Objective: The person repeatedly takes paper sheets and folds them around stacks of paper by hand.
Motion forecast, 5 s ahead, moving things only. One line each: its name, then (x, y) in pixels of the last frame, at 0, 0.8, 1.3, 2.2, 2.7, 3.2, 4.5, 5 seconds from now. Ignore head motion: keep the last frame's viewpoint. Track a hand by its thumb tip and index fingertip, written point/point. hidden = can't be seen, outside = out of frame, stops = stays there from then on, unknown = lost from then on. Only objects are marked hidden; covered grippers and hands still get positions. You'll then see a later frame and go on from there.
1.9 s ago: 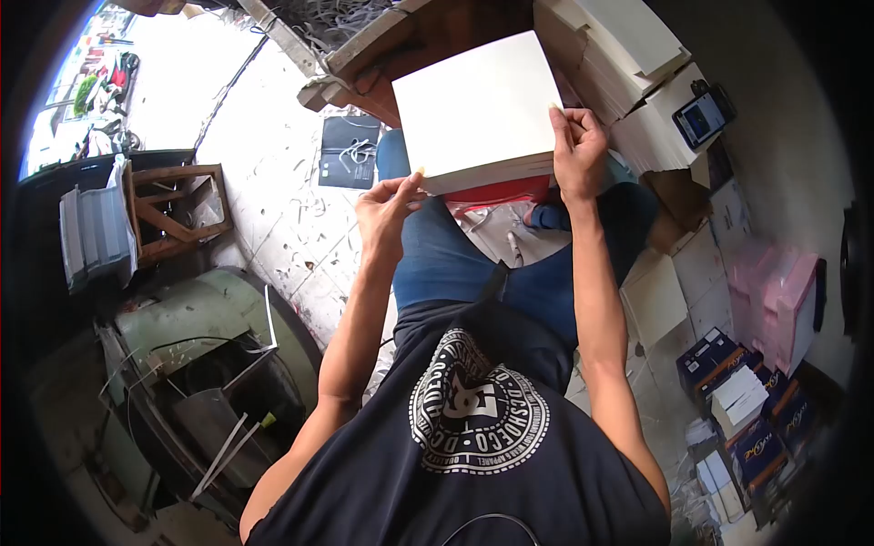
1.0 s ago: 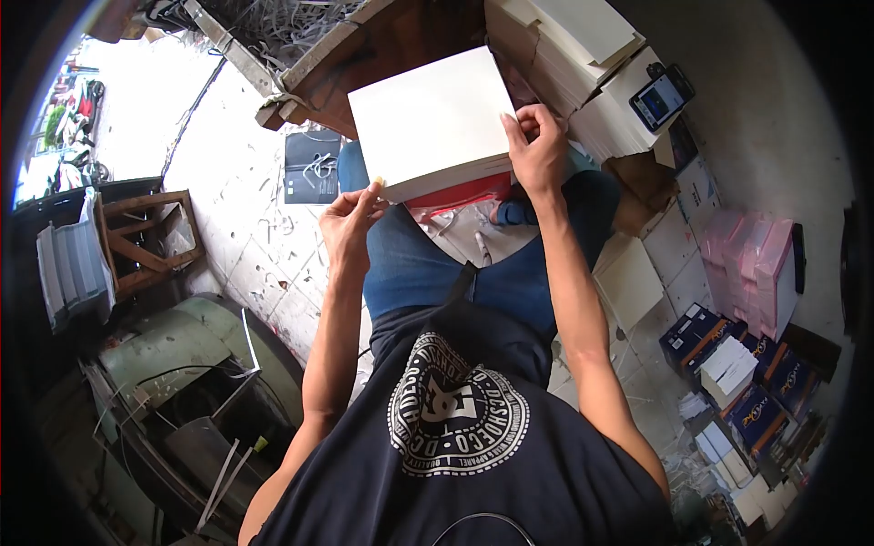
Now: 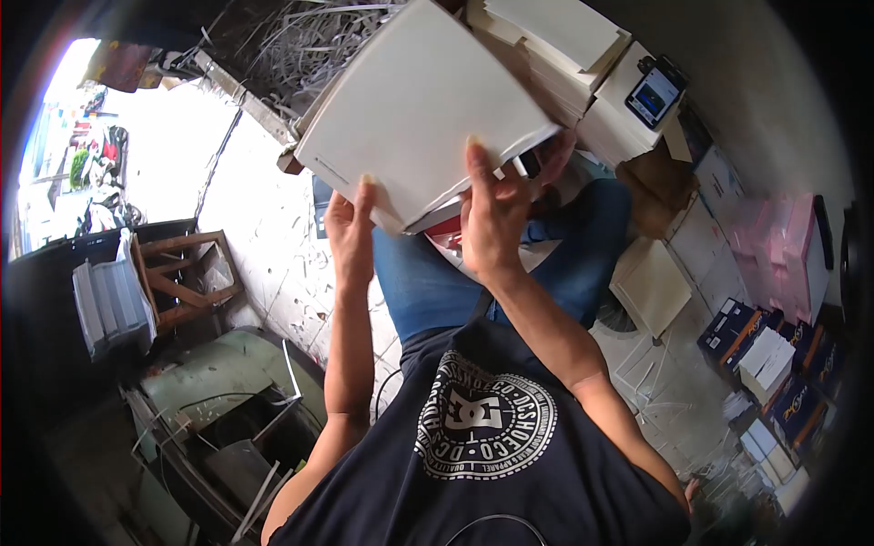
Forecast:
block of printed pages: (421, 116) (502, 145) stops
cream folded paper sheet: (560, 26) (540, 14) (511, 302) (610, 222) (474, 115) (413, 144) (433, 157) (430, 158)
left hand: (362, 187)/(368, 175) (350, 165)/(342, 146) (484, 294)/(482, 271) (369, 90)/(379, 74) (281, 163)/(358, 141) (338, 181)/(344, 181) (362, 181)/(360, 198) (363, 180)/(362, 197)
right hand: (473, 151)/(463, 178) (583, 32)/(587, 30) (568, 262)/(568, 229) (697, 292)/(685, 275) (552, 192)/(549, 173) (481, 179)/(499, 177) (484, 172)/(504, 174) (489, 188)/(525, 214)

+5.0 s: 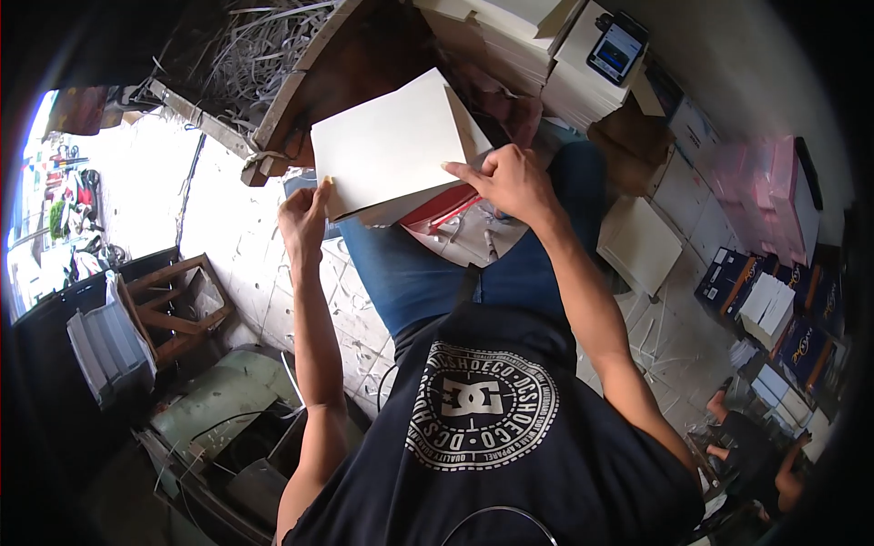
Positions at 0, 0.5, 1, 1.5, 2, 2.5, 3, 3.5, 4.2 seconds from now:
block of printed pages: (463, 128) (463, 128) (463, 128) (463, 128) (375, 169) (653, 202) (651, 246) stops
cream folded paper sheet: (389, 146) (384, 148) (382, 149) (377, 151) (364, 154) hidden hidden hidden hidden
cream folded paper sheet: outside outside outside outside outside outside outside outside (513, 287)
left hand: (325, 180)/(327, 198) (318, 195)/(321, 202) (326, 206)/(340, 223) (322, 207)/(342, 225) (328, 209)/(341, 223) (332, 235)/(348, 226) (474, 133)/(466, 126) (496, 13)/(494, 0) (511, 256)/(532, 221)
right hand: (453, 167)/(495, 189) (449, 171)/(463, 191) (451, 173)/(463, 192) (398, 205)/(424, 162) (439, 229)/(457, 169) (709, 240)/(695, 234) (630, 268)/(649, 252) (662, 208)/(676, 192) (542, 268)/(538, 236)

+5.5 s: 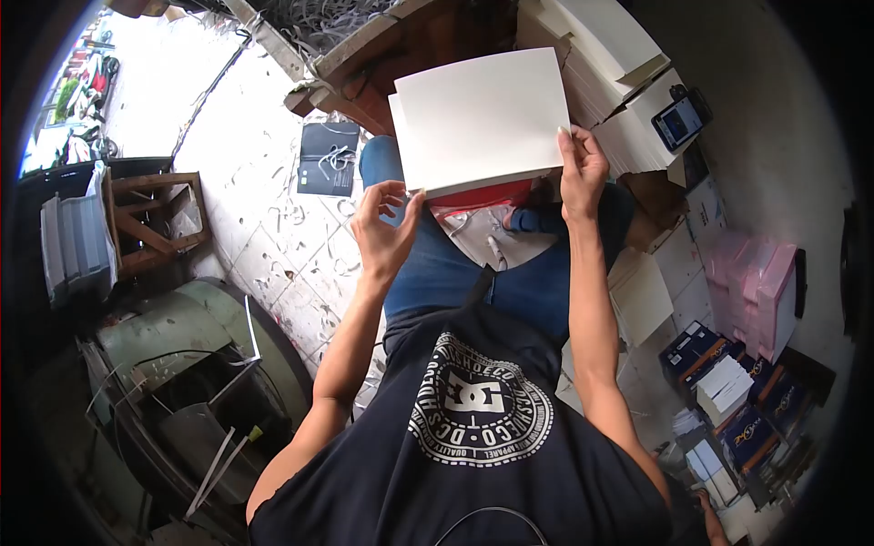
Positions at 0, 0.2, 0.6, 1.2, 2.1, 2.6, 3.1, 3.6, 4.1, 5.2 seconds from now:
block of printed pages: (485, 179) (485, 179) (485, 179) (485, 179) (485, 179) (485, 179) (486, 79) (462, 122) stops
cream folded paper sheet: (612, 34) (612, 34) (612, 34) (612, 34) (612, 34) (612, 34) (612, 34) (618, 25) (642, 43) (507, 301)
left hand: (416, 192)/(405, 186) (418, 197)/(404, 190) (411, 193)/(403, 187) (410, 191)/(409, 182) (411, 191)/(410, 182) (414, 194)/(412, 186) (419, 134)/(410, 120) (403, 151)/(382, 138) (535, 38)/(552, 39) (541, 247)/(558, 226)
right hand: (563, 134)/(563, 129) (550, 134)/(550, 131) (543, 136)/(543, 133) (541, 133)/(553, 141) (538, 137)/(553, 131) (505, 201)/(538, 153) (577, 105)/(552, 137) (621, 50)/(658, 42) (620, 100)/(627, 85) (568, 256)/(559, 251)

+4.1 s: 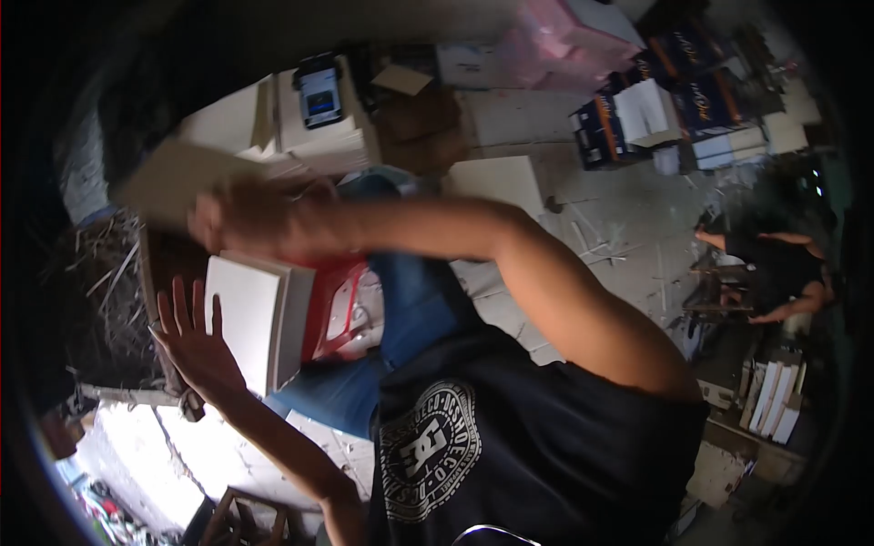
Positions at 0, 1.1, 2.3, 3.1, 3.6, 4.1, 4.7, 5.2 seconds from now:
cream folded paper sheet: (184, 184) (339, 400) (371, 236) (232, 324) (226, 331) (227, 322) (236, 322) (238, 322)
thin white backing strip: hidden (312, 336) (101, 341) hidden hidden hidden hidden hidden
left hand: (153, 330)/(165, 288) (313, 355)/(294, 342) (102, 365)/(89, 366) (238, 377)/(256, 394) (229, 386)/(250, 399) (229, 384)/(246, 389) (238, 378)/(252, 383) (239, 376)/(252, 382)
right hand: (212, 246)/(203, 231) (322, 344)/(318, 345) (521, 183)/(484, 186) (253, 282)/(261, 264) (245, 275)/(258, 262) (249, 283)/(264, 265) stops

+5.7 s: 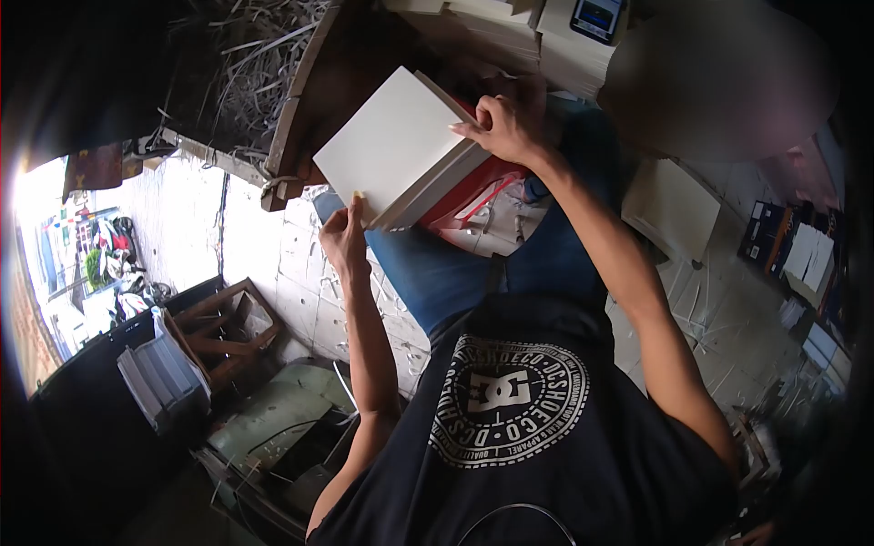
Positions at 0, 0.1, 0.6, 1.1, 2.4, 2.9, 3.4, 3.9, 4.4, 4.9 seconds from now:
block of printed pages: (423, 183) (423, 183) (423, 183) (423, 183) (378, 176) (772, 188) (677, 209) stops
block of printed pages: hidden hidden hidden hidden (535, 135) (535, 135) (427, 142) (406, 163) stops
cream folded paper sheet: outside outside outside outside outside outside outside outside outside (513, 233)
left hand: (356, 197)/(363, 208) (355, 199)/(358, 207) (367, 209)/(352, 210) (379, 225)/(362, 228) (307, 256)/(329, 257) (434, 183)/(404, 155) (435, 194)/(434, 163) (413, 216)/(419, 184) (360, 226)/(348, 197) (448, 242)/(450, 232)
right hand: (454, 129)/(487, 125) (454, 128)/(483, 124) (452, 127)/(487, 123) (449, 128)/(482, 118) (397, 196)/(378, 179) (770, 229)/(782, 221) (663, 208)/(686, 190) (488, 87)/(512, 53) outside (535, 216)/(537, 159)

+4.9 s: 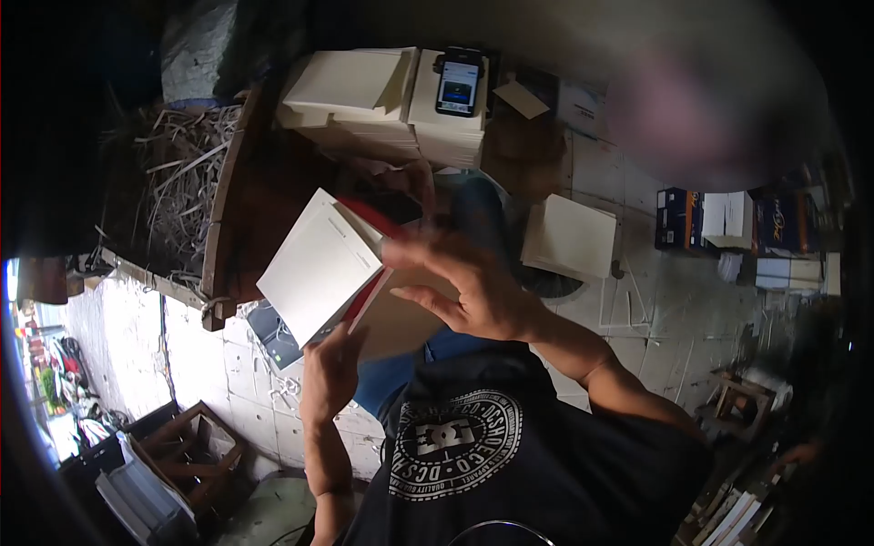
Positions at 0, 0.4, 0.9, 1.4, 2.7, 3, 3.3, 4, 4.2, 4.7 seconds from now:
block of printed pages: (318, 270) (318, 270) (318, 270) (318, 270) (318, 270) (318, 270) (318, 270) (318, 270) (318, 270) (260, 226)
cream folded paper sheet: (403, 311) (396, 351) (416, 200) (320, 229) (307, 277) (307, 277) (308, 277) (315, 273) (313, 274) hidden
thin white backing strip: hidden (389, 285) (211, 211) hidden hidden hidden hidden hidden hidden hidden
left hand: (358, 331)/(358, 323) (380, 307)/(369, 285) (167, 235)/(166, 230) (262, 346)/(260, 348) (296, 340)/(312, 349) (295, 339)/(312, 349) (295, 340)/(313, 349) (296, 340)/(312, 345) (294, 340)/(310, 350) (258, 315)/(271, 302)
right hand: (404, 295)/(395, 253) (396, 295)/(390, 289) (536, 226)/(524, 220) (381, 220)/(385, 218) (347, 261)/(358, 259) (347, 259)/(366, 256) (350, 261)/(367, 259) (338, 359)/(311, 327) (385, 301)/(371, 250) (267, 236)/(284, 250)

